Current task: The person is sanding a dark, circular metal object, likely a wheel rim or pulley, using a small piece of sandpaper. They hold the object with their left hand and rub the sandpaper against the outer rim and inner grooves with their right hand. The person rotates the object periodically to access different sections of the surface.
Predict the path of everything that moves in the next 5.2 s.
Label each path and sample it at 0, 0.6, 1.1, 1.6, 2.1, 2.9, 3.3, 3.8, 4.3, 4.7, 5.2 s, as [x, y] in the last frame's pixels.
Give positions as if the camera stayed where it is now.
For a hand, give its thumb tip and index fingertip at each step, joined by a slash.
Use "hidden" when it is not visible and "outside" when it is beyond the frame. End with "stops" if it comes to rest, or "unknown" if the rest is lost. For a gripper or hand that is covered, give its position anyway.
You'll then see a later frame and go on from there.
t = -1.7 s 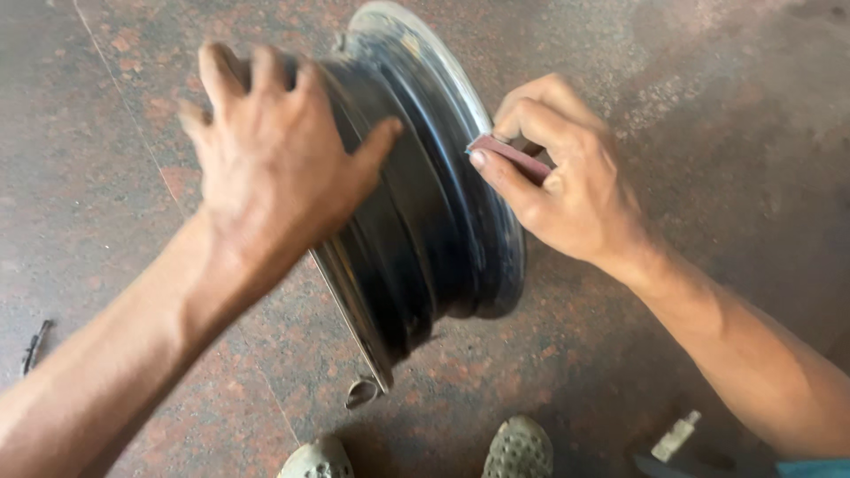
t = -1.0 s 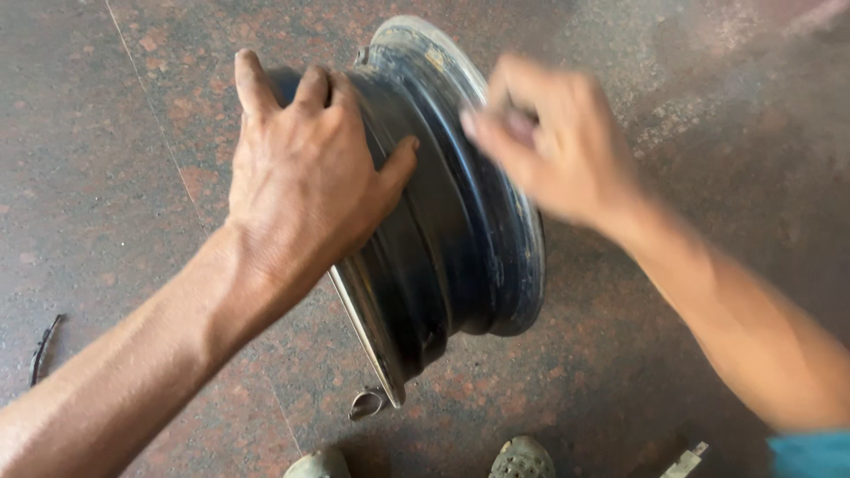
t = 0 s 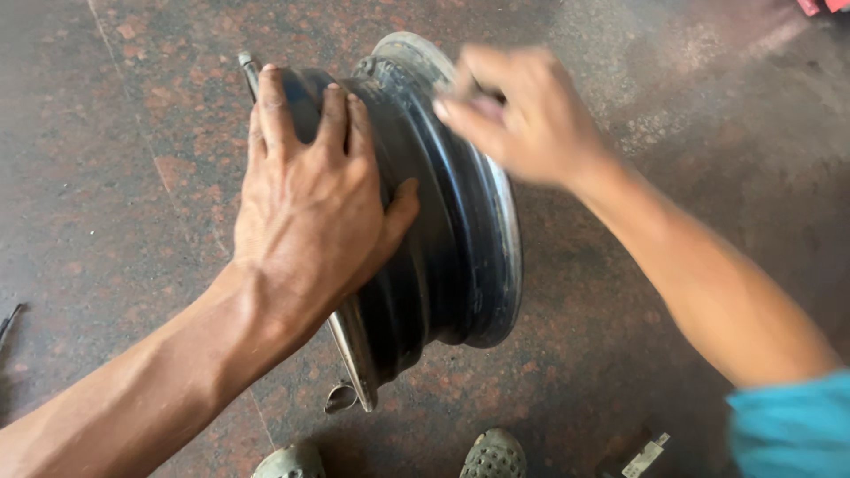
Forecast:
black metal wheel rim: [385, 215] [391, 214] [389, 210] [390, 216] [386, 219] [388, 220] [392, 218] [393, 222] [390, 221] [392, 217] [390, 182]
small reddish sandpaper piece: [483, 104] [509, 106] [503, 142] [461, 68] [503, 137] [506, 175] [508, 149] [470, 74] [520, 105] [507, 123] [493, 90]
left hand: [413, 182]/[344, 95] [411, 181]/[346, 102] [407, 173]/[347, 95] [408, 184]/[349, 103] [405, 180]/[344, 99] [407, 191]/[350, 114] [411, 198]/[356, 117] [420, 214]/[370, 136] [417, 223]/[369, 137] [414, 217]/[369, 133] [380, 123]/[342, 74]
right hand: [446, 100]/[467, 113] [487, 119]/[502, 112] [467, 133]/[482, 143] [443, 82]/[463, 93] [466, 134]/[480, 141] [469, 156]/[483, 164] [468, 137]/[489, 144] [443, 91]/[465, 103] [484, 102]/[504, 113] [480, 126]/[487, 123] [465, 102]/[475, 103]

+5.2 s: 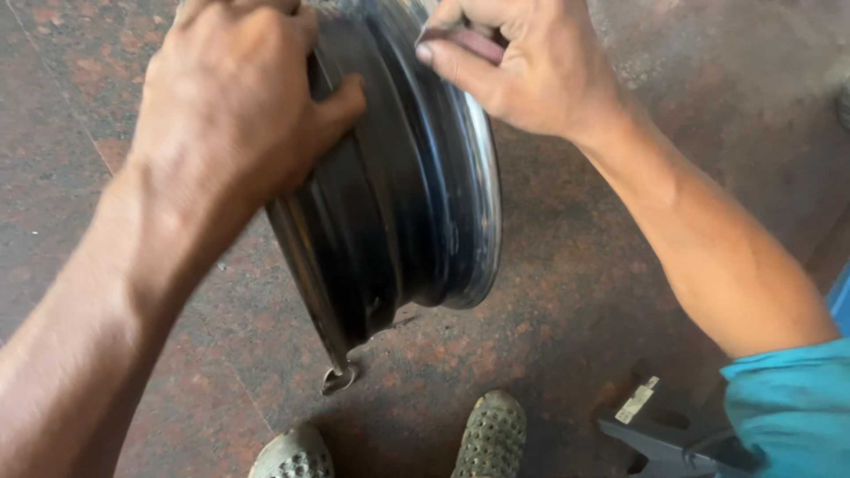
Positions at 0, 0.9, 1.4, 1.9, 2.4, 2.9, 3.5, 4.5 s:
black metal wheel rim: [365, 153] [335, 109] [333, 116] [332, 110] [326, 112] [343, 112] [349, 109] [344, 93]
small reddish sandpaper piece: [467, 41] [520, 74] [446, 28] [457, 82] [454, 89] [493, 9] [515, 169] [458, 95]
left hand: [347, 87]/[300, 34] [270, 42]/outside [239, 86]/outside [246, 87]/outside [251, 91]/outside [246, 78]/outside [242, 33]/outside [300, 19]/outside
right hand: [438, 57]/[449, 58] [513, 48]/[507, 49] [418, 35]/[430, 45] [421, 60]/[437, 71] [419, 64]/[437, 73] outside/[468, 9] [528, 124]/[517, 131] [452, 41]/[460, 42]

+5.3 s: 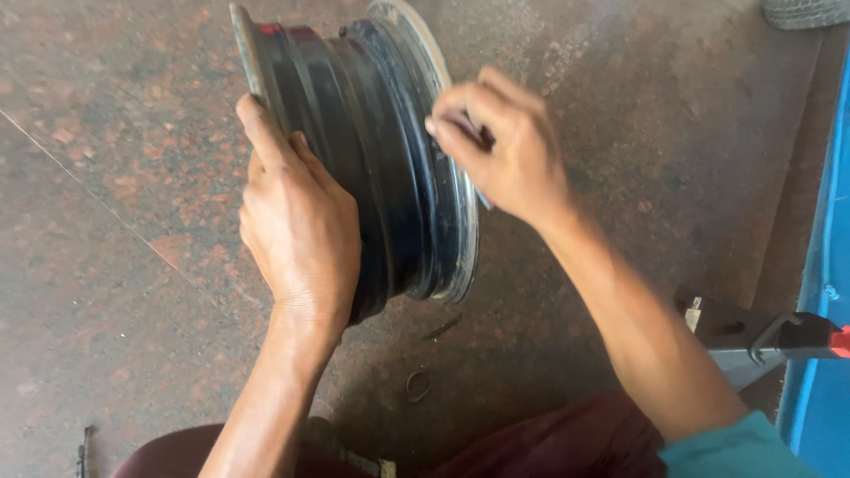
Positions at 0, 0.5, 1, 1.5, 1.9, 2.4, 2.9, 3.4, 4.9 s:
black metal wheel rim: [364, 162] [361, 161] [360, 165] [359, 155] [357, 157] [351, 159] [351, 164] [350, 179] [352, 167]
small reddish sandpaper piece: [465, 138] [447, 55] [463, 147] [450, 84] [443, 78] [460, 146] [456, 97] [465, 142] [467, 119]
left hand: [298, 141]/[238, 98] [295, 139]/[237, 94] [300, 139]/[240, 97] [304, 150]/[244, 106] [298, 150]/[239, 101] [283, 149]/[225, 101] [285, 185]/[230, 136] [278, 175]/[224, 127] [274, 191]/[227, 143]
right hand: [431, 106]/[439, 109] [420, 63]/[434, 67] [422, 115]/[431, 115] [419, 85]/[433, 86] [416, 72]/[428, 69] [418, 114]/[429, 117] [421, 97]/[432, 103] [426, 116]/[431, 117] [428, 105]/[432, 106]

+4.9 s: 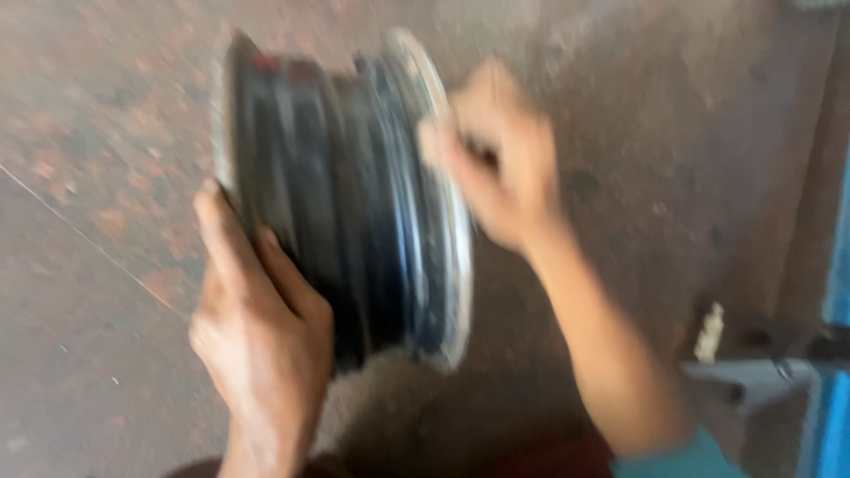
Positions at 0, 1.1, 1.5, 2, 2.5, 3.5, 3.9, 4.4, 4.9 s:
black metal wheel rim: [345, 210] [351, 198] [355, 202] [348, 199] [347, 186] [344, 182] [344, 176] [326, 164] [331, 228]
small reddish sandpaper piece: [471, 153] [457, 137] [471, 155] [467, 258] [463, 159] [525, 301] [468, 262] [440, 176] [424, 139]
left hand: [260, 243]/[203, 195] [261, 164]/[197, 118] [268, 175]/[204, 132] [264, 175]/[194, 130] [267, 177]/[201, 132] [278, 182]/[201, 132] [269, 179]/[201, 130] [267, 177]/[195, 122] [240, 191]/[189, 140]
right hand: [428, 140]/[432, 138] [425, 122]/[436, 124] [430, 155]/[444, 155] [422, 224]/[439, 217] [423, 143]/[444, 144] [542, 272]/[546, 268] [463, 212]/[472, 208] [419, 155]/[442, 151] [399, 130]/[427, 142]

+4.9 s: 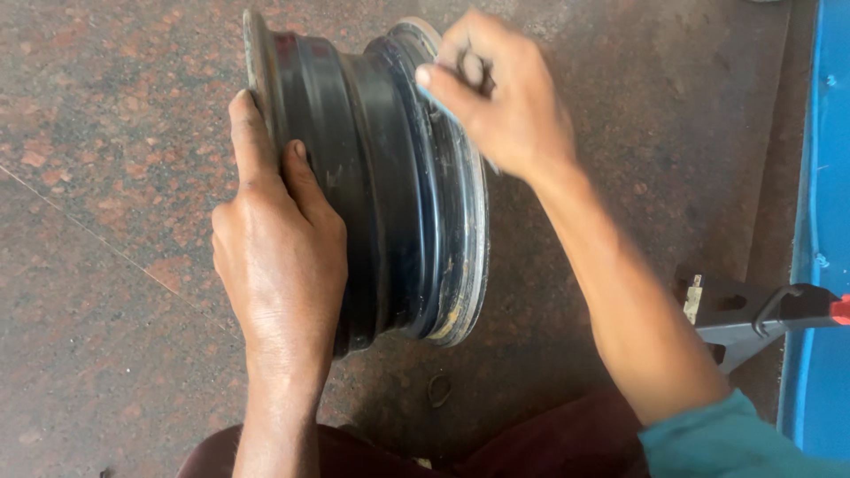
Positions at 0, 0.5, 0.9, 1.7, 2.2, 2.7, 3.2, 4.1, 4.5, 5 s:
small reddish sandpaper piece: [454, 98] [487, 167] [468, 158] [464, 98] [446, 56] [456, 117] [446, 62] [470, 180] [482, 175] [449, 110]
left hand: [285, 149]/[233, 101] [282, 153]/[227, 109] [278, 150]/[222, 107] [277, 161]/[218, 111] [278, 175]/[215, 122] [282, 166]/[220, 108] [283, 154]/[227, 102] [266, 126]/[215, 72] stops
right hand: [430, 90]/[456, 101] [446, 131]/[468, 133] [443, 123]/[462, 128] [424, 89]/[443, 100] [424, 62]/[442, 68] [436, 73]/[452, 79] [439, 59]/[453, 69] [438, 155]/[459, 157] [447, 141]/[469, 149] [434, 101]/[457, 107]

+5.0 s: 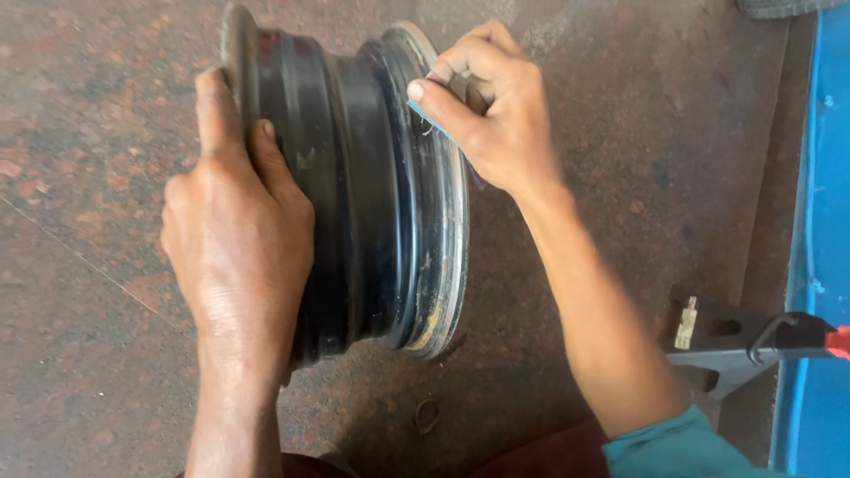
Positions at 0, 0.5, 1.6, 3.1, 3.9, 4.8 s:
black metal wheel rim: [343, 193] [353, 191] [358, 188] [365, 199] [348, 177] [343, 180]
small reddish sandpaper piece: [441, 117] [471, 146] [468, 129] [458, 21] [468, 144] [466, 99]
left hand: [250, 130]/[203, 74] [262, 132]/[209, 74] [263, 124]/[204, 70] [267, 137]/[212, 86] [250, 118]/[191, 56] [251, 131]/[196, 70]
right hand: [426, 107]/[449, 114] [434, 129]/[453, 131] [435, 124]/[456, 129] outside [483, 167]/[459, 141] [460, 113]/[446, 81]

